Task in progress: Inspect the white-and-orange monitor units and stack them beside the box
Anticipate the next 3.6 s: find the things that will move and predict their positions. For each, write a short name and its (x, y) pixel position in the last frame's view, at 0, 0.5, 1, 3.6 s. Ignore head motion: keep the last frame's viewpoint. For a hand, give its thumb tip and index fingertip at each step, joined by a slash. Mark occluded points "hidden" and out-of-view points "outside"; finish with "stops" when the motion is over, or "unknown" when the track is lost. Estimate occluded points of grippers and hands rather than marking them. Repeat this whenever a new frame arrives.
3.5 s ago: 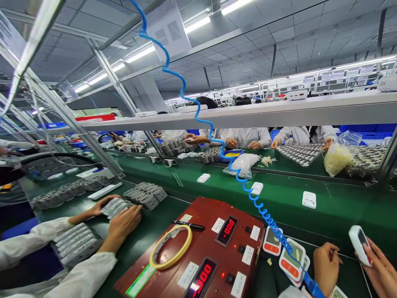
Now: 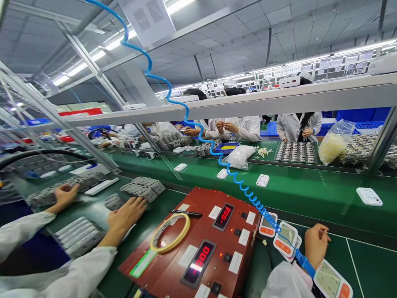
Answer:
white-and-orange monitor unit: (332, 281) (332, 281) (332, 281) (333, 209)

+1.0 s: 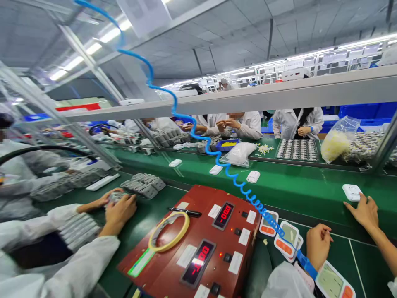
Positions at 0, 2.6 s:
white-and-orange monitor unit: (334, 282) (338, 215)
right hand: (347, 200)/(361, 196) (348, 217)/(344, 200)

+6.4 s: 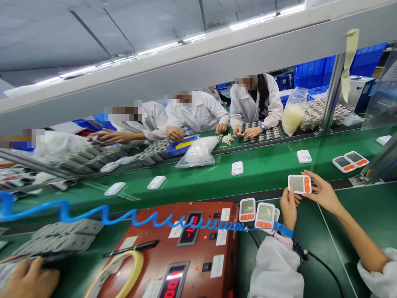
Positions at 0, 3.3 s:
left hand: (291, 188)/(296, 188) (299, 197)/(301, 195)
right hand: (303, 193)/(304, 171) (334, 186)/(331, 182)

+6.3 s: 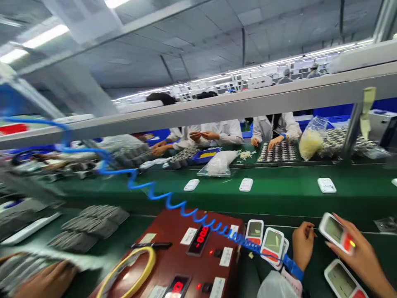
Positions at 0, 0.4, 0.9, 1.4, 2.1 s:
white-and-orange monitor unit: (337, 233) (308, 202) (330, 231) (334, 224) (333, 223)
right hand: (323, 231)/(325, 207) (306, 210)/(306, 188) (329, 238)/(334, 220) (331, 235)/(338, 213) (341, 224)/(340, 216)

